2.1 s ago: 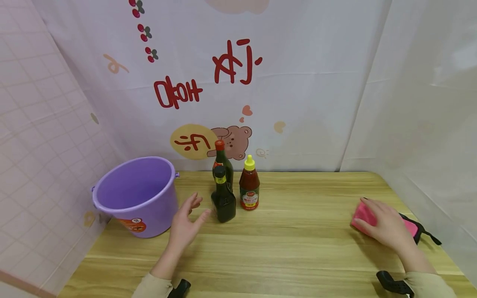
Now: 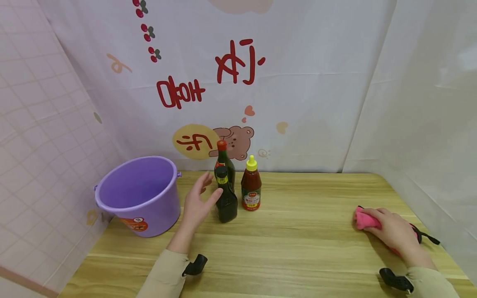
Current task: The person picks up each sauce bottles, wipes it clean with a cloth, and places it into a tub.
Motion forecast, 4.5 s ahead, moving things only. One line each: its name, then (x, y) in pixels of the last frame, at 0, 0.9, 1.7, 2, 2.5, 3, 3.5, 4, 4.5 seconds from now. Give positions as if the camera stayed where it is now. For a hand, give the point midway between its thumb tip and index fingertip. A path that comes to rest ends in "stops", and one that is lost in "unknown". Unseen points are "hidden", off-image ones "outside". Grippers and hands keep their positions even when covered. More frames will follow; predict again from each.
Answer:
pink cloth with black trim: (380, 227) (361, 215) (345, 208) (344, 208) (341, 207) (333, 204) (322, 202) (312, 202) (302, 202)
dark sauce bottle with black cap: (226, 199) (227, 199) (226, 199) (227, 201) (238, 207) (254, 214) (260, 216) stops
left hand: (215, 181) (225, 175) (223, 172) (225, 174) (238, 180) (258, 188) (264, 190) stops
right hand: (365, 221) (357, 204) (341, 198) (340, 198) (338, 198) (329, 196) (318, 195) (309, 194) (297, 193)

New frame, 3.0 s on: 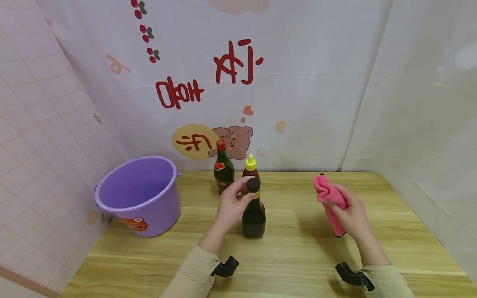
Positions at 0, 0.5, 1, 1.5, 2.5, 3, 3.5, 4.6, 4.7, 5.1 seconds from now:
pink cloth with black trim: (332, 203) (320, 201) (311, 200) (300, 200) (280, 203) (282, 213) (282, 215) (284, 223) stops
left hand: (257, 187) (263, 189) stops
right hand: (327, 194) (317, 193) (307, 193) (296, 192) (275, 198) (275, 208) (277, 212) (283, 222) stops

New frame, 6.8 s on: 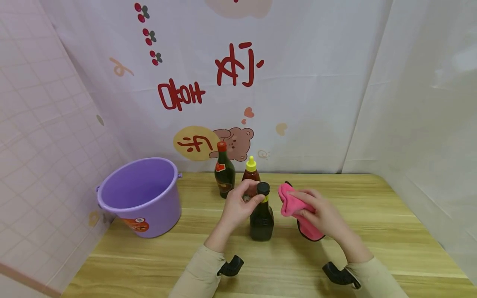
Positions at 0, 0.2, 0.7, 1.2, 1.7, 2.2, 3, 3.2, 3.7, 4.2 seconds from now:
pink cloth with black trim: (300, 210) (296, 204) (284, 205) (282, 212) (283, 218) (286, 223) (288, 228) (288, 229) (288, 234) (288, 236)
right hand: (294, 205) (292, 198) (280, 200) (277, 206) (279, 215) (281, 220) (284, 224) (283, 226) (281, 233) (280, 235)

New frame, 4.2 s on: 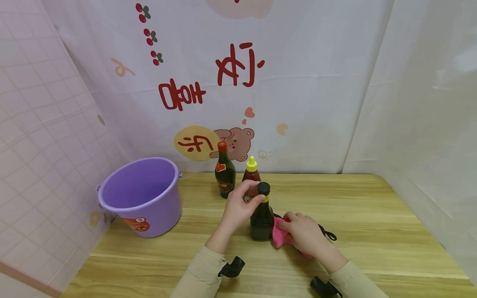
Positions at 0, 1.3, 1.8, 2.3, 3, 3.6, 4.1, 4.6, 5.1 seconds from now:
pink cloth with black trim: (288, 236) (307, 214) (306, 210) (305, 209) (300, 204) (292, 198) (285, 198) (283, 201) (283, 210)
right hand: (281, 235) (303, 205) (303, 202) (303, 200) (299, 196) (291, 192) (282, 193) (279, 199) (278, 206)

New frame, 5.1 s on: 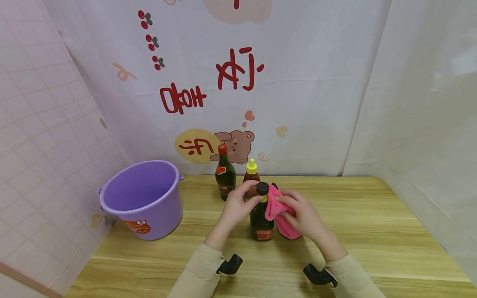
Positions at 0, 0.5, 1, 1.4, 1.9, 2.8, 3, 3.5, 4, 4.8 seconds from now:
pink cloth with black trim: (282, 212) (285, 218) (287, 223) (289, 225) (289, 230) (291, 234) (293, 230) (295, 209) (289, 204) (283, 208)
right hand: (278, 208) (280, 215) (282, 219) (283, 222) (282, 227) (282, 231) (285, 227) (291, 205) (285, 197) (280, 203)

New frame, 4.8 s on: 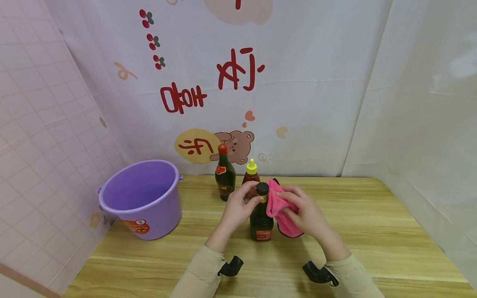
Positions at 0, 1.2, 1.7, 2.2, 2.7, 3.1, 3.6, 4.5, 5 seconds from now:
pink cloth with black trim: (283, 208) (284, 216) (285, 218) (287, 223) (288, 225) (289, 227) (290, 228) (289, 235) (291, 234)
right hand: (280, 204) (279, 212) (279, 215) (282, 219) (283, 222) (284, 223) (283, 224) (280, 234) (284, 230)

